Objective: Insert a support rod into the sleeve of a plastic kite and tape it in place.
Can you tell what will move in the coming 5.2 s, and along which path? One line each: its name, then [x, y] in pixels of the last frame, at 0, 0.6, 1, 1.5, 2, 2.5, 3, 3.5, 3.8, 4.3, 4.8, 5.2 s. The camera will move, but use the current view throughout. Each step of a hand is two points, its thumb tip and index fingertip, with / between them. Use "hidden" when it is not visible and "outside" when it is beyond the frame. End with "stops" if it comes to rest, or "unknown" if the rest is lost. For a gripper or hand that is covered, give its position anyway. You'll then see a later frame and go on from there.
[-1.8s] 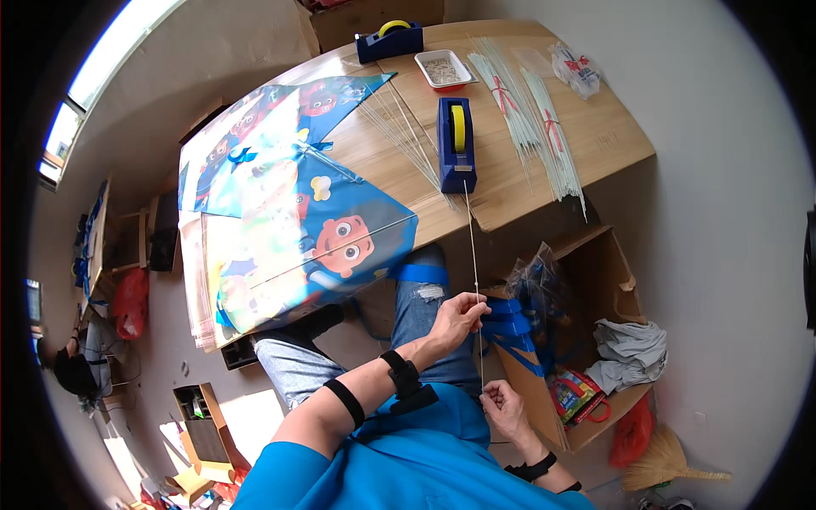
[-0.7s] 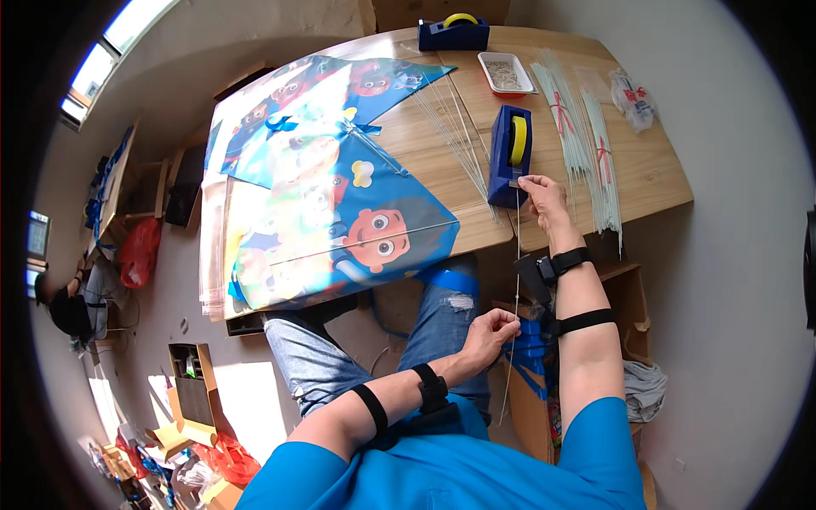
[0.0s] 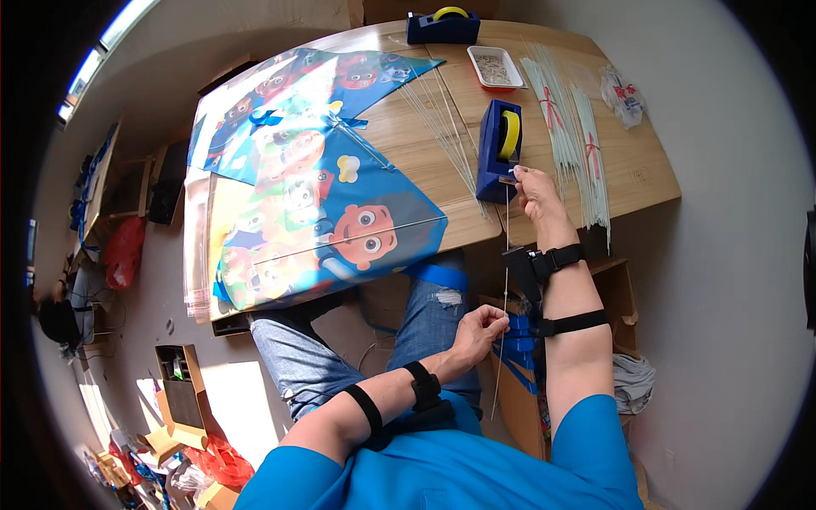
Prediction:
thin white support rod: [506, 296] [507, 286] [501, 279] [494, 286] [446, 193] [461, 129] [461, 129] [461, 129] [461, 129] hidden hidden hidden
long strip of clear tape: [513, 167] [525, 276] [502, 344] [495, 336] [517, 297] [508, 297] [501, 303] [501, 301] [358, 326] [356, 362] [370, 367] [370, 368]
left hand: [507, 318]/[506, 319] [513, 312]/[509, 313] [510, 307]/[508, 309] [503, 312]/[499, 315] [460, 215]/[454, 221] [506, 195]/[499, 205] [510, 194]/[506, 200] [501, 194]/[496, 198] [213, 245]/[219, 240] [263, 362]/[266, 362] [282, 358]/[286, 359] [281, 360]/[285, 361]
right hand: [513, 164]/[512, 169] [527, 301]/[531, 296] [500, 420]/[503, 416] [491, 428]/[494, 424] [511, 430]/[513, 428] [495, 434]/[496, 433] [489, 429]/[489, 428] [498, 431]/[500, 429] [484, 385]/[486, 383] [477, 375]/[480, 370] [490, 376]/[494, 369] [488, 379]/[492, 375]

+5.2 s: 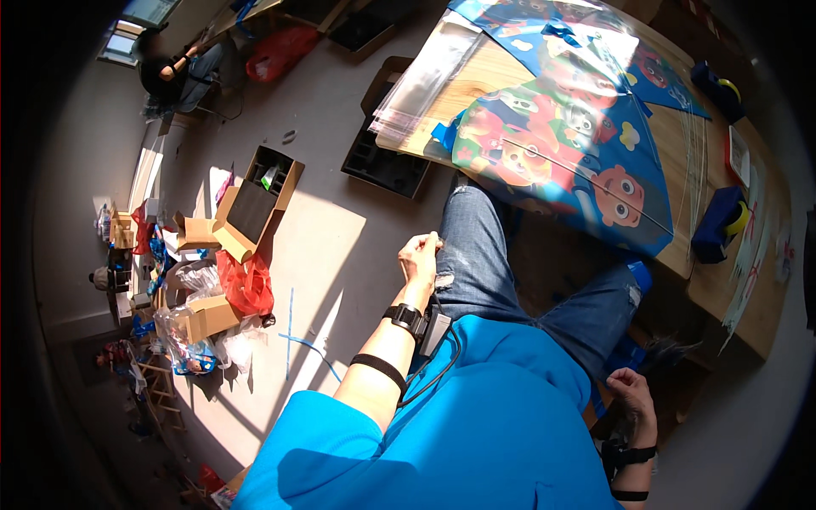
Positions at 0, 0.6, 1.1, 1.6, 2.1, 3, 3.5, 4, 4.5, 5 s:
long strip of clear tape: [530, 303] [537, 283] [589, 159] [598, 160] [549, 253] [533, 281] [527, 286] [542, 256] [581, 200] [592, 201]
left hand: [436, 235]/[437, 239] [407, 214]/[409, 214] [423, 91]/[428, 85] [452, 95]/[453, 92] [407, 191]/[409, 190] [372, 225]/[374, 227] [397, 225]/[399, 230] [384, 181]/[391, 184] [453, 135]/[452, 135] [483, 138]/[479, 139]
right hand: [608, 380]/[611, 379] [629, 362]/[632, 362] [687, 215]/[685, 213] [681, 213]/[681, 213] [636, 301]/[638, 302] [625, 320]/[626, 321] [619, 321]/[619, 321] [635, 307]/[634, 309] [676, 268]/[675, 268] [682, 262]/[680, 263]

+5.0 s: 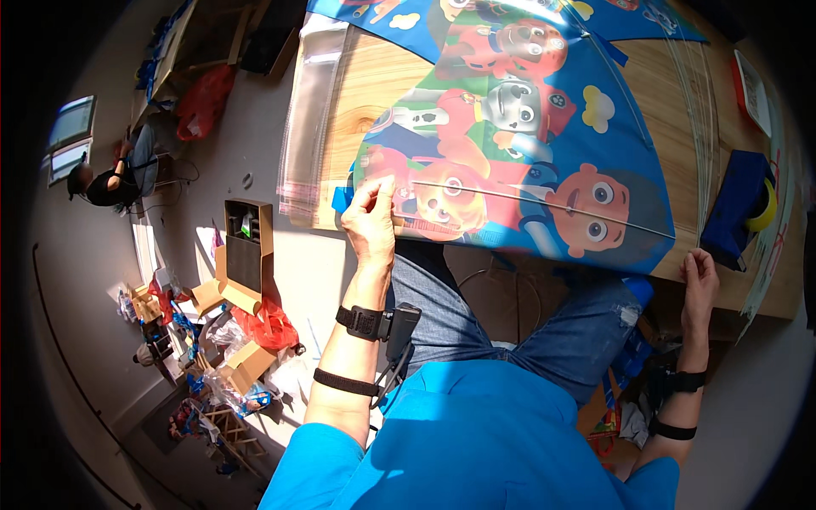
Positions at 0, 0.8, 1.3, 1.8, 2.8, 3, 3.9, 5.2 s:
long strip of clear tape: [555, 217] [561, 207] [558, 205] [557, 206] [557, 207] [534, 203] [532, 203] [554, 207]
left hand: [391, 183]/[390, 181] [370, 174]/[373, 175] [362, 177]/[364, 172] [362, 179]/[365, 174] [364, 177]/[368, 175] [364, 178]/[368, 174] [362, 179]/[364, 174] [357, 171]/[358, 167]
right hand: [690, 254]/[687, 253] [681, 237]/[685, 236] [686, 230]/[689, 226] stops

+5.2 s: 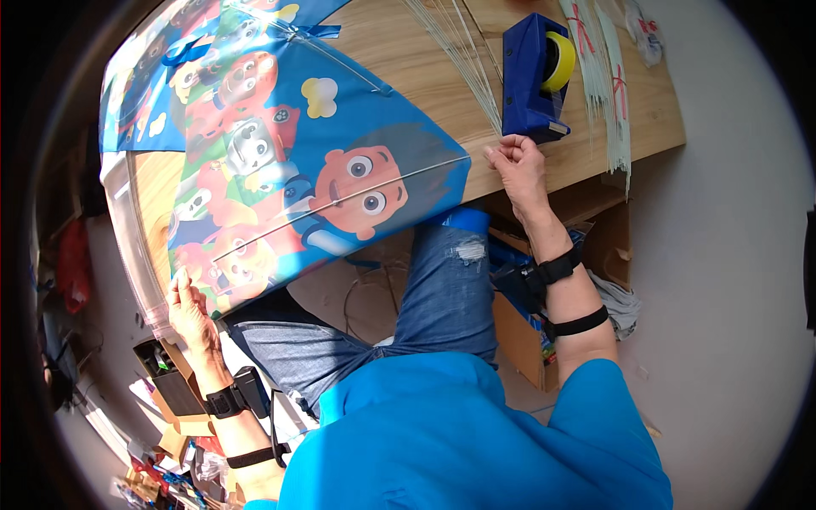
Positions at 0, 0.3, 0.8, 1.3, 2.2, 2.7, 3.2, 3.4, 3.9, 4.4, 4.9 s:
long strip of clear tape: [331, 207] [340, 226] [361, 290] [362, 287] [335, 212] [335, 203] [342, 204] [344, 203] [344, 205] [346, 203] [326, 196]
left hand: [182, 275]/[183, 270] [197, 297]/[200, 294] [247, 343]/[251, 341] [250, 339]/[252, 339] [196, 263]/[197, 257] [195, 256]/[196, 256] [201, 254]/[200, 253] [202, 254]/[202, 250] [202, 256]/[204, 258] [203, 252]/[203, 251] [174, 260]/[176, 251]
right hand: [486, 149]/[498, 141] [491, 163]/[501, 152] [495, 235]/[499, 222] [499, 232]/[502, 221] [531, 174]/[534, 162] [515, 160]/[517, 151] [518, 167]/[521, 156] [518, 169]/[521, 157] [518, 171]/[521, 158] [521, 169]/[524, 157] [481, 140]/[488, 127]

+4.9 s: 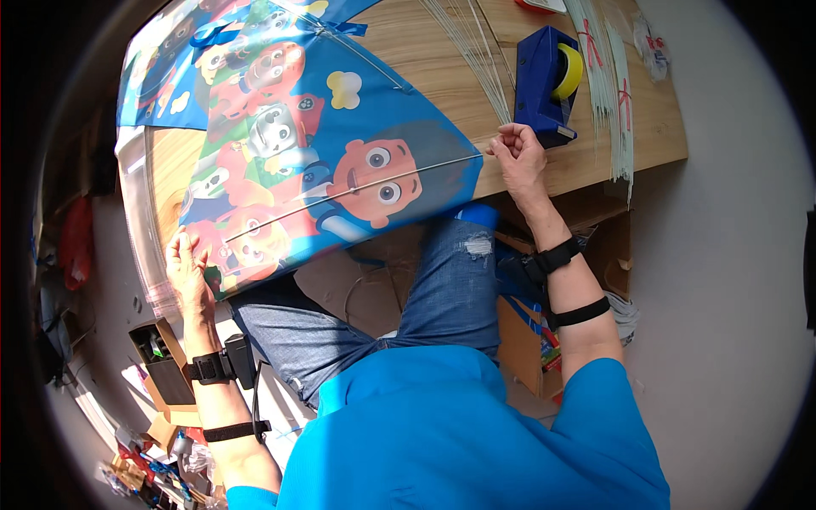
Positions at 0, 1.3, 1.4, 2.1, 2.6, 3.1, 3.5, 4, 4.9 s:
left hand: [183, 237]/[186, 230] [190, 238]/[190, 229] [190, 238]/[190, 230] [192, 236]/[192, 228] [208, 233]/[206, 230] [208, 240]/[206, 240] [220, 242]/[220, 242] [212, 245]/[212, 244] [207, 243]/[207, 240]

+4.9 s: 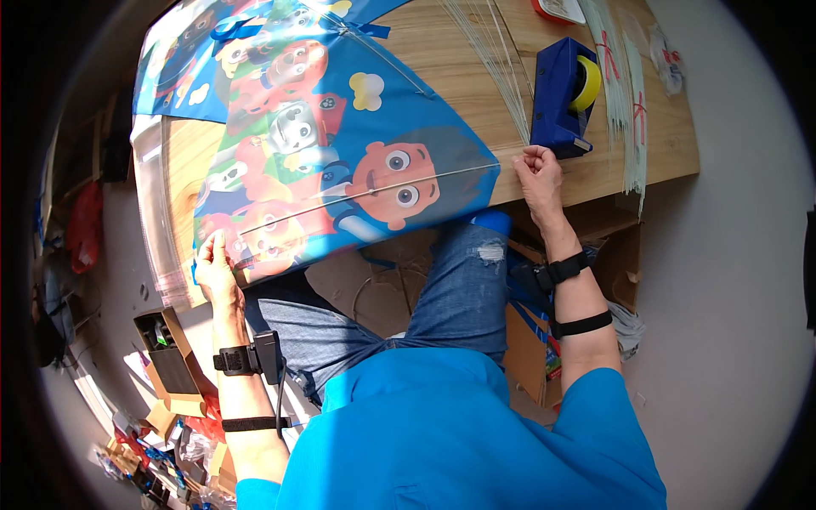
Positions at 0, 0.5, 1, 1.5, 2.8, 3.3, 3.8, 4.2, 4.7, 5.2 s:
left hand: [220, 235]/[220, 232] [226, 236]/[227, 235] [241, 235]/[241, 235] [242, 232]/[243, 234] [246, 231]/[244, 234] [238, 233]/[237, 234] [238, 233]/[237, 233] [234, 235]/[233, 236] [235, 232]/[225, 238] [234, 233]/[223, 238]

